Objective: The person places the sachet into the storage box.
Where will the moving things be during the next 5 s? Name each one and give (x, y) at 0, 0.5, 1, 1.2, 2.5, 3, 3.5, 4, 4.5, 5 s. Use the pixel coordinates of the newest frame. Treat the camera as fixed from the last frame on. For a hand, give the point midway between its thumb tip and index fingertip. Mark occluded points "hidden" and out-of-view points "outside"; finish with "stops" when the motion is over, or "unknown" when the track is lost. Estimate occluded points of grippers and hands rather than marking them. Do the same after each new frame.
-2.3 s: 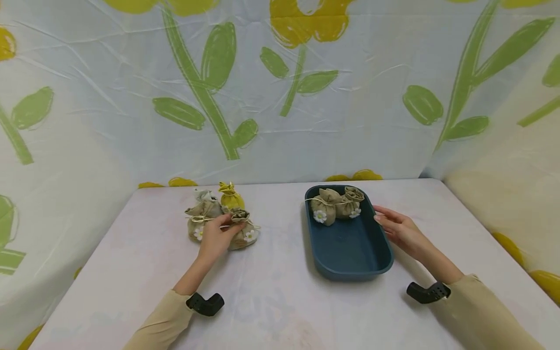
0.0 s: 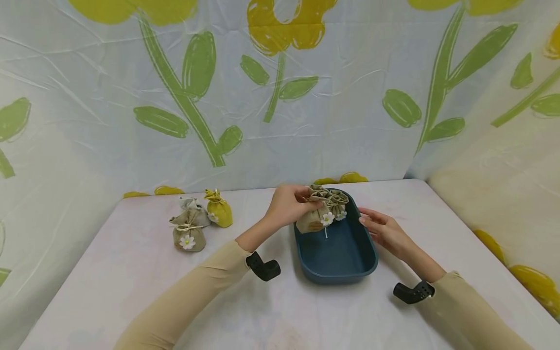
tan burlap sachet with daisy: (313, 217) (327, 217) (337, 225) stops
left hand: (330, 202) (345, 206) (352, 211) (354, 214) (353, 213) (348, 208) (338, 201) (315, 197) (286, 201) (250, 204)

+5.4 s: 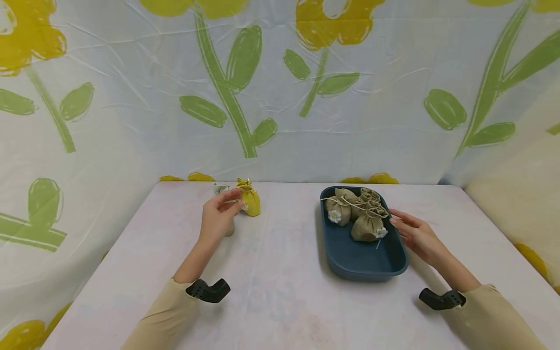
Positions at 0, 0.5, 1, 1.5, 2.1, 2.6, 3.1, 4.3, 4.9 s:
tan burlap sachet with daisy: (228, 227) (228, 227) (228, 227) (228, 227) (223, 220) (222, 221) (223, 225) (248, 228) (268, 226)
left hand: (251, 197) (215, 195) (211, 201) (224, 209) (228, 209) (226, 215) (227, 218) (250, 219) (270, 217)

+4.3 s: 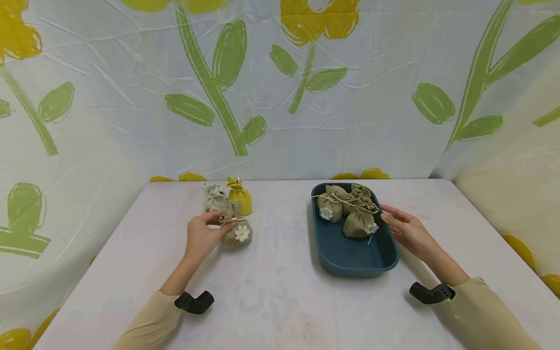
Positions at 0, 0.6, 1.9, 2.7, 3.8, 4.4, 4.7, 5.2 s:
tan burlap sachet with daisy: (235, 228) (255, 226) (302, 214) (335, 212) (336, 219) (336, 224) stops
left hand: (241, 218) (260, 217) (309, 203) (345, 203) (348, 210) (342, 209) (342, 209) (331, 207)

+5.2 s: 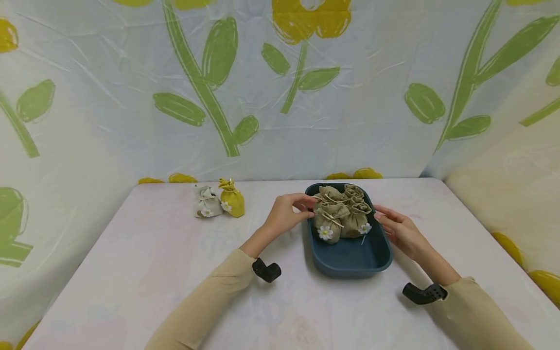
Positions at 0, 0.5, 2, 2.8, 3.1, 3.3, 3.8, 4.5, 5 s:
left hand: (325, 208) (296, 200) (206, 184) (213, 191) (212, 192) (212, 192) (213, 195) (215, 199) (216, 203)

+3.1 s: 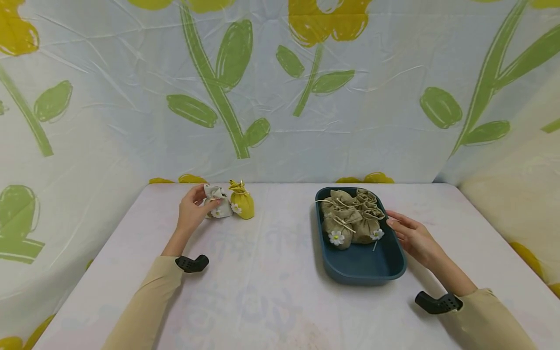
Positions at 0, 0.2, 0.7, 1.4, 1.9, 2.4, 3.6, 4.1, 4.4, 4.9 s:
white cloth sachet: (219, 203) (219, 203) (219, 204) (220, 206) (220, 208) (222, 212) (273, 221) (307, 222) (329, 223) (356, 231)
left hand: (223, 193) (223, 193) (224, 196) (225, 200) (226, 204) (226, 206) (280, 215) (316, 216) (335, 220) (365, 228)

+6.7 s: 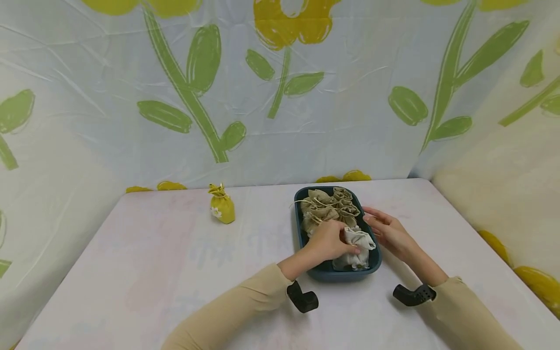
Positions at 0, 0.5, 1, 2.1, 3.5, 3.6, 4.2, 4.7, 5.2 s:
left hand: (364, 248) (366, 246) (360, 240) (291, 220) (219, 209) (219, 206) (226, 194) (230, 198) (234, 202)

